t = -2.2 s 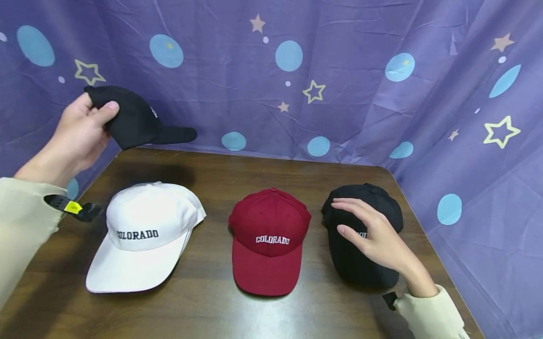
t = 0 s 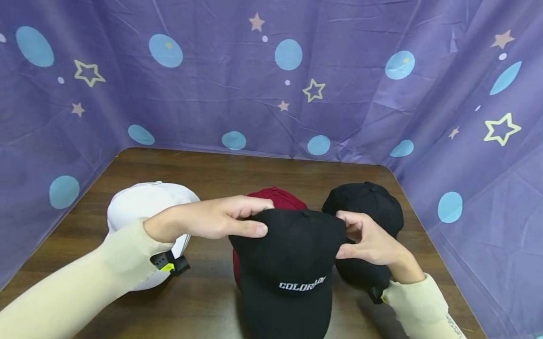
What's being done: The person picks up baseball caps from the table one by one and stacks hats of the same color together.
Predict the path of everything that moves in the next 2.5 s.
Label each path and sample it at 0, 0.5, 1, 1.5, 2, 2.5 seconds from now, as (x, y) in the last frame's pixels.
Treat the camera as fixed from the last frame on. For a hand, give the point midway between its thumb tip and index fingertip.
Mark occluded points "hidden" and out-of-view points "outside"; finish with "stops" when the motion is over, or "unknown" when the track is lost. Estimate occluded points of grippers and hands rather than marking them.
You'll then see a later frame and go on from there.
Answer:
black Colorado baseball cap: (290, 269) (337, 253) (376, 243) (383, 233) (375, 236) (372, 236)
left hand: (267, 234) (300, 218) (338, 204) (350, 196) (346, 202) (339, 203)
right hand: (326, 248) (369, 224) (403, 212) (405, 209) (396, 216) (394, 216)

